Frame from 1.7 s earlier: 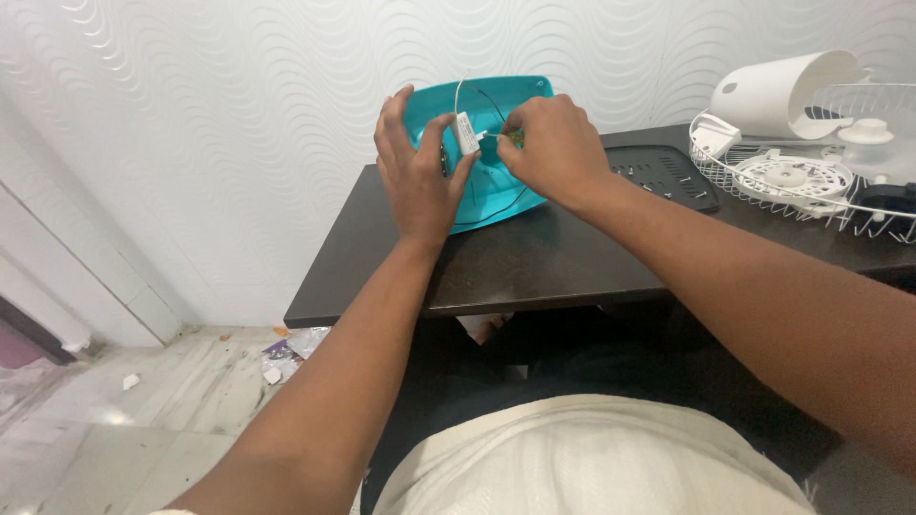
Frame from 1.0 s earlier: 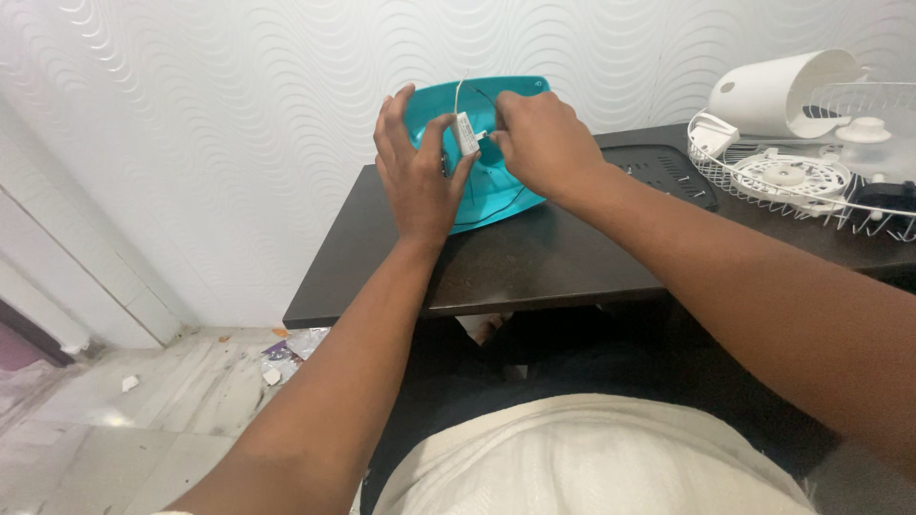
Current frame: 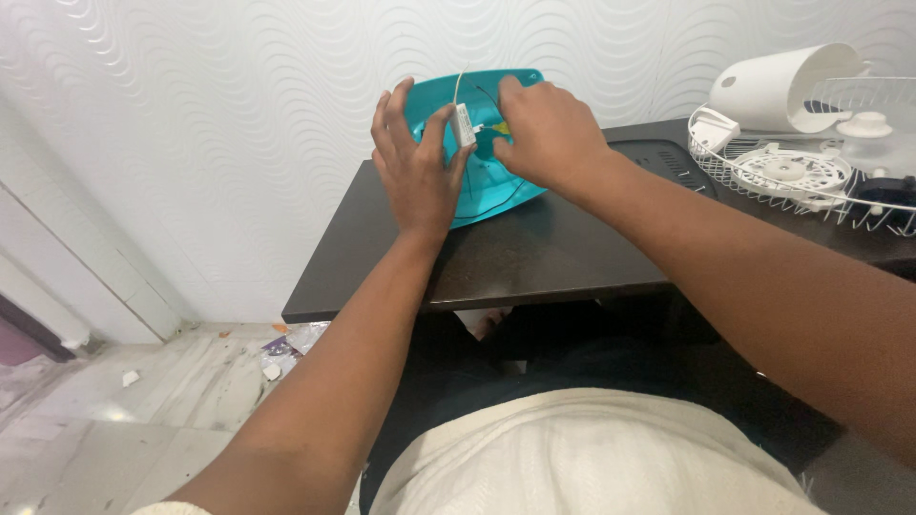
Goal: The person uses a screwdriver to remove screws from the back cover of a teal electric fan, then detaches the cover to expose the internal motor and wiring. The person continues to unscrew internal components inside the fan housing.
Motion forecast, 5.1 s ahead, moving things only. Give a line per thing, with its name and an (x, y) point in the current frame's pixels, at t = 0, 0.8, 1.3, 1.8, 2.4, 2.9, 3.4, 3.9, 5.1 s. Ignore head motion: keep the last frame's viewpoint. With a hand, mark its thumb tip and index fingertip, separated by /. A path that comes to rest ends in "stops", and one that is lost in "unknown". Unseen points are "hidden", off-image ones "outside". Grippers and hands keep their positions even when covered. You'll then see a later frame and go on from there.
yellow-handled screwdriver: (501, 129) (502, 123) (503, 120) (498, 118) (492, 116) (491, 116) (482, 118) (486, 123) (478, 120)
white capacitor with wires: (462, 126) (456, 122) (447, 114) (444, 117) stops
left hand: (471, 151)/(453, 114) (460, 143)/(444, 110) (446, 135)/(438, 94) (448, 138)/(436, 98) stops
right hand: (504, 138)/(524, 123) (494, 127)/(524, 133) (488, 125)/(508, 120) (487, 126)/(508, 119) (488, 127)/(503, 109) (489, 127)/(497, 106) (481, 131)/(494, 111) (482, 135)/(494, 126) (479, 130)/(492, 123)

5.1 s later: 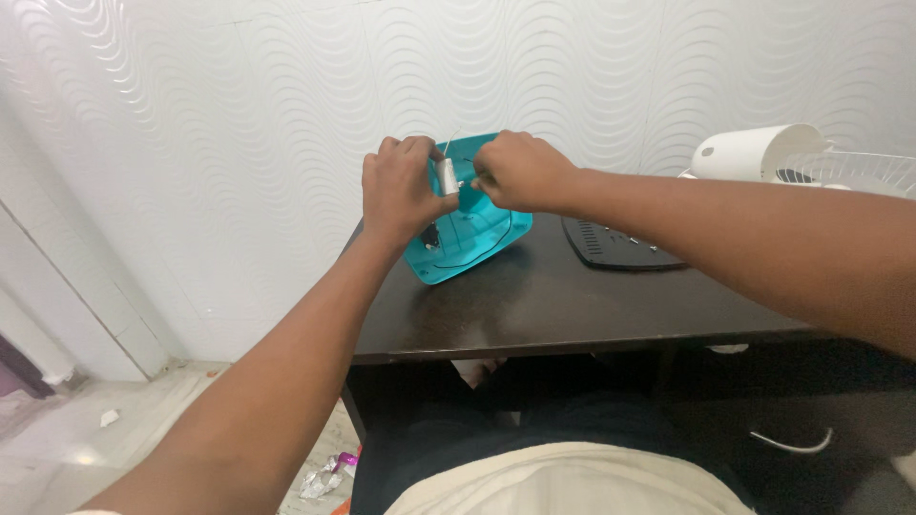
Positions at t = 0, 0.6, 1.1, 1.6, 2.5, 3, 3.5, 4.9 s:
yellow-handled screwdriver: (481, 180) (480, 172) (495, 181) (481, 184) (472, 174) (473, 174) (496, 198) (524, 226)
left hand: (453, 196)/(437, 161) (450, 195)/(435, 160) (456, 207)/(436, 163) (445, 217)/(423, 172) (440, 206)/(423, 171) (441, 203)/(422, 171) (449, 205)/(425, 171) (451, 156)/(456, 131)
right hand: (482, 189)/(494, 183) (480, 170)/(492, 188) (496, 191)/(495, 179) (490, 194)/(493, 187) (474, 178)/(485, 187) (475, 178)/(487, 179) (496, 195)/(501, 217) (500, 240)/(525, 248)

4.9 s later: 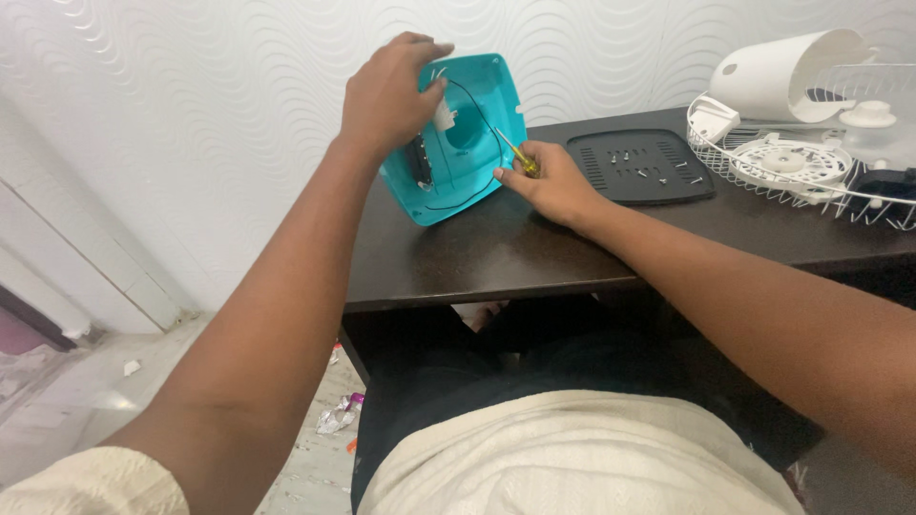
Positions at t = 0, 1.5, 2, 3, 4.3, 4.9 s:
teal plastic fan base: (455, 140) (452, 110) (458, 114) (460, 118) stops
yellow-handled screwdriver: (521, 157) (479, 154) (479, 158) (478, 166) stops
black switch block: (418, 160) (455, 163) (458, 166) (461, 167) (465, 160) (467, 158)
left hand: (437, 79)/(442, 49) (384, 125)/(415, 130) (388, 124)/(417, 131) (404, 128)/(422, 133) (405, 122)/(419, 131) (426, 145)/(426, 139)
right hand: (496, 174)/(522, 182) (472, 182)/(471, 149) (476, 176)/(475, 154) (483, 175)/(479, 150) stops

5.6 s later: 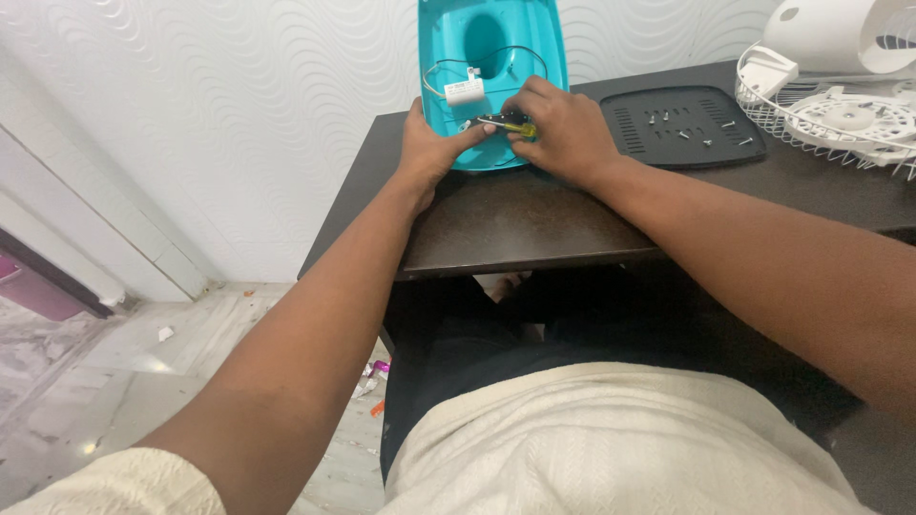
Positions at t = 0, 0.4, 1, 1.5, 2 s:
yellow-handled screwdriver: (512, 127) (512, 125) (548, 110) (553, 107) (704, 63)
right hand: (512, 140)/(512, 115) (513, 140)/(512, 114) (537, 136)/(547, 108) (542, 121)/(544, 112) (693, 97)/(697, 96)

